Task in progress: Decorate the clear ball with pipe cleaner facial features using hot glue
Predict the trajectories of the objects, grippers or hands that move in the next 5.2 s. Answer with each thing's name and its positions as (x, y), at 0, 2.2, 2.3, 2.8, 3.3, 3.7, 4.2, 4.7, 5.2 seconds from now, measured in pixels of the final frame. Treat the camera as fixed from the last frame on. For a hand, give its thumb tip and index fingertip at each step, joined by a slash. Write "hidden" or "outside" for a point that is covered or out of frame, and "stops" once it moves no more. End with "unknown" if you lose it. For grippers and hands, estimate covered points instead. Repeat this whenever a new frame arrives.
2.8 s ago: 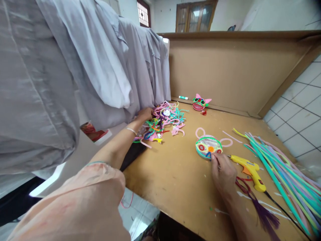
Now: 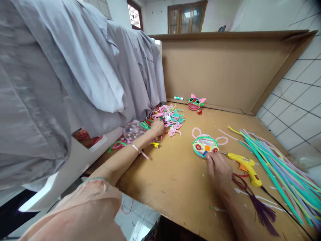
short black pipe cleaner: hidden (152, 104) (155, 104) (203, 167) (203, 168) (200, 164) (202, 165) (202, 168) (198, 162)
left hand: (161, 125)/(161, 123) (156, 106)/(154, 106) (158, 106)/(156, 106) (207, 170)/(201, 170) (204, 173)/(201, 173) (203, 169)/(199, 167) (202, 169)/(200, 167) (201, 169)/(200, 169) (202, 166)/(199, 166)
right hand: (207, 156)/(206, 156) (220, 155)/(217, 153) (220, 155)/(216, 153) (204, 164)/(202, 171) (205, 163)/(206, 173) (202, 165)/(204, 171) (202, 167)/(203, 168) (203, 169)/(203, 171) (201, 167)/(195, 164)

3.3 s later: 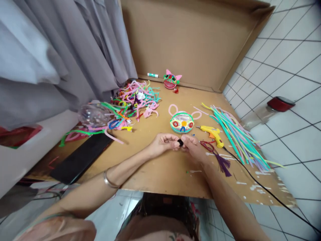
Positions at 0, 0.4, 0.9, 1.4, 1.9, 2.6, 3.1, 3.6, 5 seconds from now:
left hand: (181, 146)/(178, 147) (181, 142)/(177, 142) (180, 142)/(178, 142) (178, 143)/(178, 143) (179, 140)/(176, 141) (177, 145)/(175, 147) (178, 143)/(173, 145) (177, 137)/(172, 141) (178, 143)/(175, 145)
right hand: (182, 137)/(183, 146) (179, 139)/(181, 144) (180, 140)/(180, 142) (180, 142)/(181, 144) (179, 141)/(173, 139) (181, 144)/(182, 148) (182, 141)/(184, 143) (181, 140)/(181, 143) (180, 144)/(177, 145)

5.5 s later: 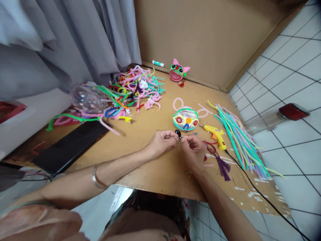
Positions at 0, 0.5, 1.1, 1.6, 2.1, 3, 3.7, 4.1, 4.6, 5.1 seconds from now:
short black pipe cleaner: (178, 134) (176, 134) (178, 137) (181, 140) (180, 140) (175, 142) (172, 141) (173, 135) stops
left hand: (179, 141)/(176, 142) (178, 140)/(175, 147) (174, 144)/(170, 150) (175, 141)/(172, 145) (179, 145)/(177, 147) (173, 140)/(174, 142) (171, 139)/(172, 140) (171, 133)/(171, 134) (173, 134)/(176, 130) (172, 133)/(172, 136)
right hand: (182, 139)/(180, 142) (180, 141)/(177, 145) (179, 139)/(180, 144) (185, 136)/(184, 140) (184, 137)/(182, 142) (179, 144)/(177, 146) (174, 141)/(173, 143) (174, 139)/(175, 140) (176, 137)/(177, 137) (175, 138)/(175, 141)

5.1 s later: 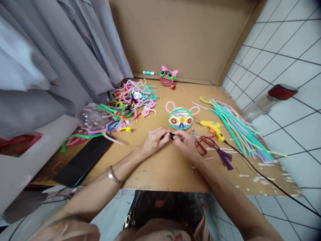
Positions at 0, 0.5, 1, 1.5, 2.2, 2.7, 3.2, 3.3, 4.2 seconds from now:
left hand: (169, 134)/(170, 137) (169, 138)/(171, 140) (170, 139)/(169, 143) (166, 138)/(166, 141) (168, 138)/(165, 142) (172, 141)/(167, 144) (173, 138)/(171, 142) (172, 137)/(170, 140) (166, 124)/(164, 131)
right hand: (173, 137)/(174, 140) (177, 136)/(180, 140) (173, 136)/(178, 141) (175, 140)/(179, 143) (173, 135)/(182, 142) (174, 136)/(177, 140) (177, 131)/(183, 137) (177, 133)/(183, 138) (174, 136)/(178, 142)

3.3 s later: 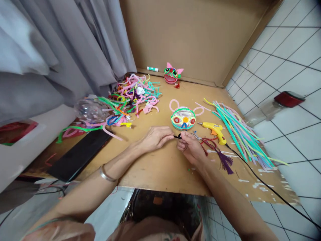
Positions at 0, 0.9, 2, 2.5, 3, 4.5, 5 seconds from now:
short black pipe cleaner: (179, 137) (171, 133) (176, 136) (176, 131) (172, 138) (175, 132) (175, 135)
left hand: (174, 137)/(171, 140) (169, 123)/(166, 130) (169, 136)/(172, 138) (169, 129)/(162, 136) (154, 111)/(152, 124) (164, 132)/(163, 135) (174, 139)/(174, 133)

